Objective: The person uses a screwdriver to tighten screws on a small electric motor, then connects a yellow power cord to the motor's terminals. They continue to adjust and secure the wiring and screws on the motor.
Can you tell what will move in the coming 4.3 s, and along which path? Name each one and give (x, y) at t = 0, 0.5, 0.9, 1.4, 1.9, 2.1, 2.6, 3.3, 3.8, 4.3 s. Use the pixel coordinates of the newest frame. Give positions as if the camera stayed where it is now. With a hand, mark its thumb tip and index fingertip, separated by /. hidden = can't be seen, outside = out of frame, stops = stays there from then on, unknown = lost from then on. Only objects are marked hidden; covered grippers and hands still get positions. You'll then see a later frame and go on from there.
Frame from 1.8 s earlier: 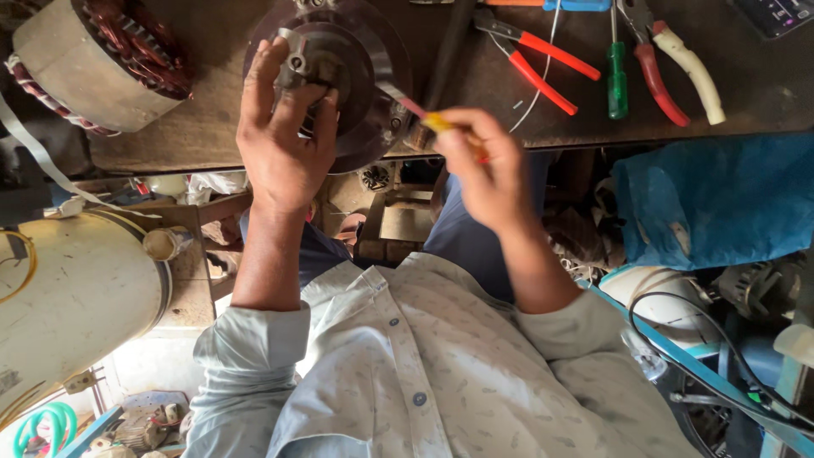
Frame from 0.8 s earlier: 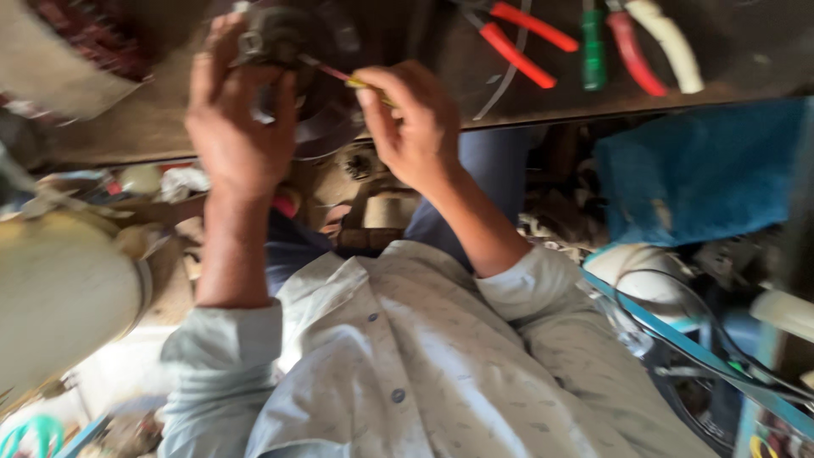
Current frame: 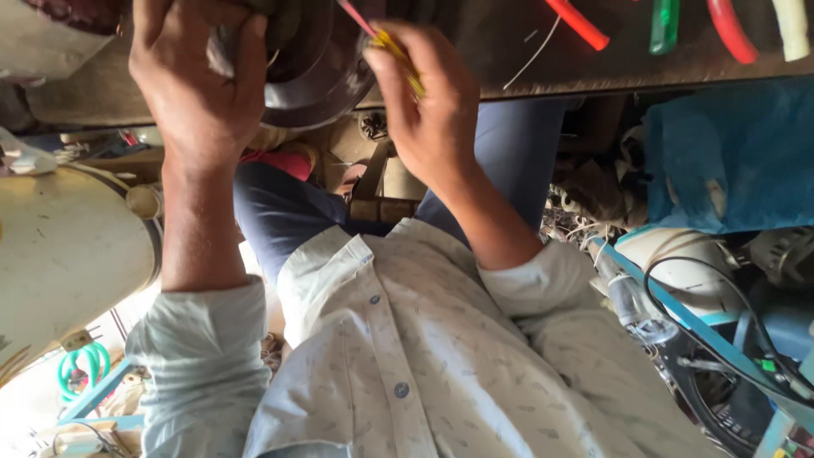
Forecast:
round maroon fan motor with capacitor: (280, 32) (291, 31) (267, 50) (225, 20) outside (176, 1) (198, 9) outside (233, 15) (235, 15)
yellow-handled tester screwdriver with red shaft: (379, 38) (406, 37) (384, 75) (232, 165) (166, 168) (189, 162) (202, 178) (325, 71) (401, 32) (382, 45)
left hand: (247, 32)/(235, 26) (256, 34)/(236, 27) (221, 49)/(205, 53) outside/(159, 4) outside outside outside outside (251, 20)/outside (259, 26)/(242, 8)
right hand: (370, 52)/(378, 27) (425, 14)/(395, 28) (396, 84)/(372, 69) (248, 185)/(218, 173) (175, 204)/(175, 180) (195, 194)/(191, 167) (203, 207)/(204, 194) (309, 78)/(292, 24) (406, 48)/(387, 35) (375, 67)/(387, 47)

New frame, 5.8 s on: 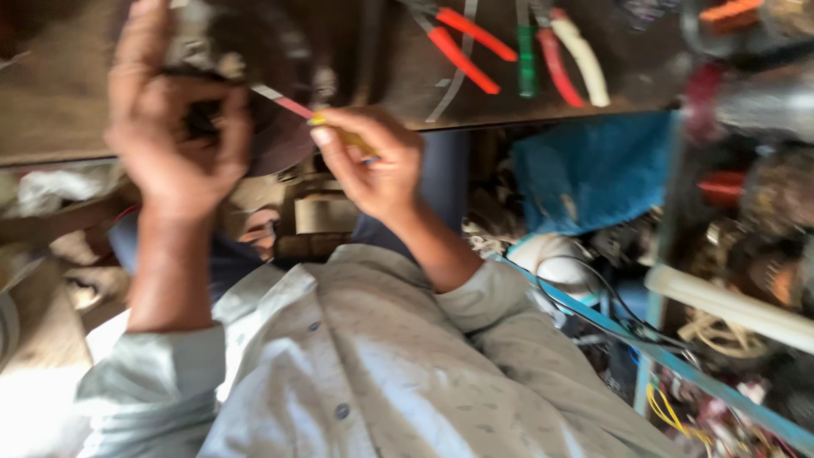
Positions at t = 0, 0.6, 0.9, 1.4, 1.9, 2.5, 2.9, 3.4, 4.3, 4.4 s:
round maroon fan motor with capacitor: (223, 74) (228, 78) (220, 66) (186, 47) (181, 51) (181, 51) (190, 55) (184, 61) (213, 81) (219, 79)
yellow-handled tester screwdriver with red shaft: (315, 120) (326, 110) (330, 99) (341, 31) (336, 34) (339, 32) (348, 36) (345, 38) (322, 93) (309, 102)
left hand: (230, 95)/(220, 91) (236, 93)/(224, 85) (232, 91)/(219, 82) (214, 71)/(195, 53) (215, 78)/(195, 62) (222, 81)/(200, 63) (230, 83)/(208, 69) (228, 94)/(200, 76) (249, 117)/(203, 121) (248, 118)/(202, 124)
right hand: (324, 132)/(326, 111) (316, 122)/(321, 103) (317, 114)/(317, 99) (316, 55)/(315, 63) (294, 73)/(298, 56) (294, 69)/(303, 62) (304, 79)/(312, 67) (289, 85)/(301, 69) (289, 118)/(306, 86) (293, 112)/(311, 89)

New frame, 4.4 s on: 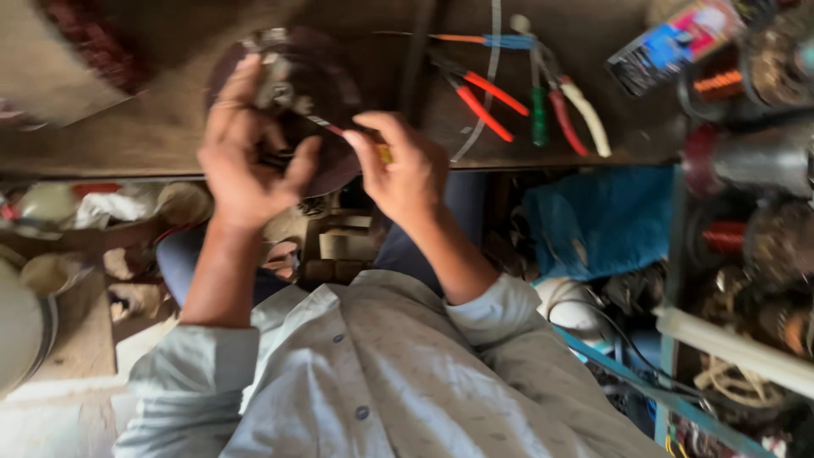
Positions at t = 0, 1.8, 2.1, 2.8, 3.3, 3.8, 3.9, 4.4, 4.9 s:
round maroon fan motor with capacitor: (290, 108) hidden hidden hidden (279, 27) (266, 99) (259, 110) (248, 149) (256, 142)
yellow-handled tester screwdriver with red shaft: (350, 136) (455, 94) stops
long green-handled screwdriver with shiny shaft: hidden hidden hidden hidden hidden hidden hidden (408, 256) (432, 91)
green-handled screwdriver with darker shaft: hidden hidden hidden hidden hidden hidden hidden (390, 286) (416, 111)
right hand: (346, 136)/(361, 119) (408, 196)/(413, 192) (344, 243)/(353, 228) (293, 127)/(309, 128) (291, 121)/(302, 119) (307, 158)/(313, 147) (304, 175)/(309, 161) (440, 289)/(435, 261) (444, 133)/(454, 107)

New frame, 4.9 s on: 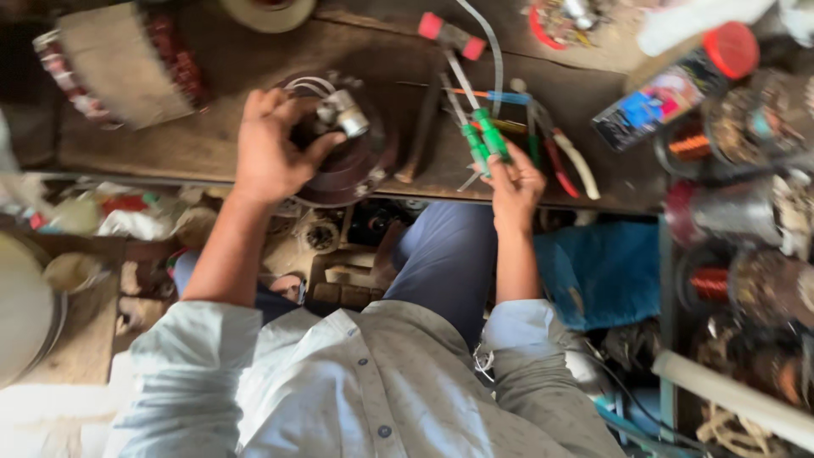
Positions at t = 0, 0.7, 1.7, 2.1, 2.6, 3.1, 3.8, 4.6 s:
round maroon fan motor with capacitor: (333, 137) (335, 143) (334, 146) (335, 146) (334, 146) (338, 112) (337, 101) (336, 107)
long green-handled screwdriver with shiny shaft: (481, 114) (412, 194) (396, 192) (397, 193) (397, 190) (411, 156) (413, 147) (420, 186)
green-handled screwdriver with darker shaft: (467, 129) (448, 122) stops
left hand: (338, 142)/(318, 107) (331, 146)/(310, 112) (333, 146)/(307, 124) (337, 145)/(309, 125) (340, 144)/(314, 121) (343, 122)/(324, 91) (343, 112)/(325, 78) (341, 132)/(320, 94)
right hand: (489, 150)/(497, 130) (432, 218)/(434, 199) (411, 215)/(416, 196) (412, 216)/(417, 197) (411, 214)/(416, 194) (421, 176)/(433, 169) (422, 145)/(422, 165) (429, 207)/(437, 185)

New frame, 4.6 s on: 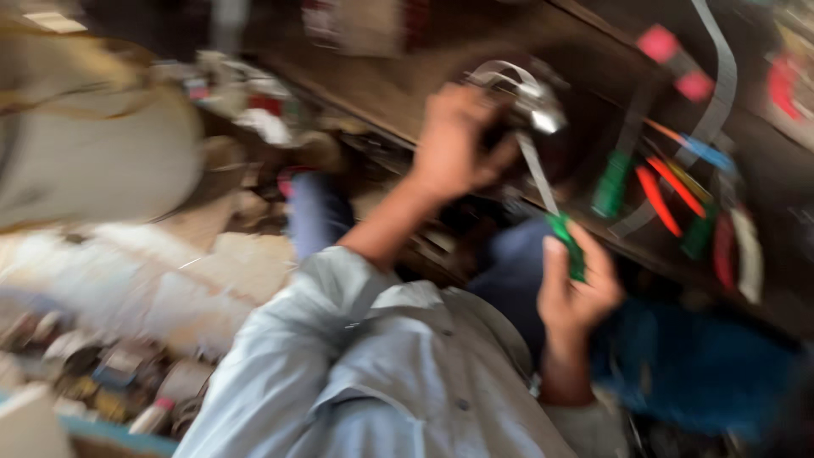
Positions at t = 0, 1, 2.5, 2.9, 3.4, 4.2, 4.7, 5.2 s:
round maroon fan motor with capacitor: (515, 121) (505, 149) (487, 130) (487, 129) (490, 130) (496, 128) (519, 110) (522, 95)
long green-handled screwdriver with shiny shaft: (556, 219) (543, 219) (561, 208) (563, 208) (563, 211) (569, 203) (581, 175) (582, 161)
left hand: (508, 143)/(507, 104) (506, 146)/(502, 111) (473, 149)/(476, 125) (476, 149)/(477, 125) (478, 149)/(480, 125) (499, 141)/(494, 124) (529, 120)/(527, 100) (534, 103)/(532, 65)
right hand: (555, 241)/(573, 224) (558, 241)/(547, 229) (546, 216)/(573, 204) (555, 214)/(573, 201) (555, 218)/(579, 201) (566, 212)/(585, 203) (578, 192)/(592, 183) (587, 169)/(588, 167)

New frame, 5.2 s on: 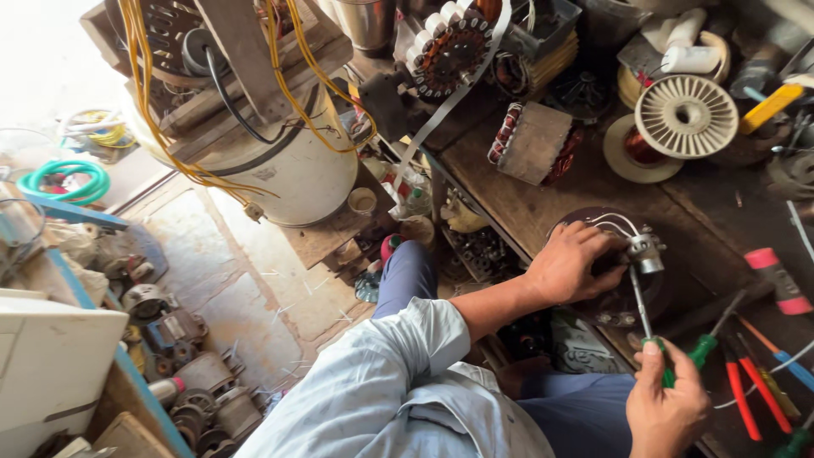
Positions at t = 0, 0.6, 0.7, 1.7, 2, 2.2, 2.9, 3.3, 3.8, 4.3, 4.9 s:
round maroon fan motor with capacitor: (610, 265) (615, 264) (614, 263) (592, 263) (583, 277) (586, 282) (583, 275) stops
long green-handled screwdriver with shiny shaft: (650, 338) (772, 343) (767, 344) (744, 365) stops
left hand: (619, 274)/(625, 246) (619, 281)/(648, 272) (620, 283)/(649, 274) (565, 266)/(568, 263) (560, 276)/(563, 274) (562, 281)/(562, 275) (554, 271)/(559, 270) (558, 268)/(570, 271) stops
right hand: (653, 348)/(654, 348) (758, 358)/(771, 361) (766, 364)/(782, 370) outside outside outside outside outside outside outside outside

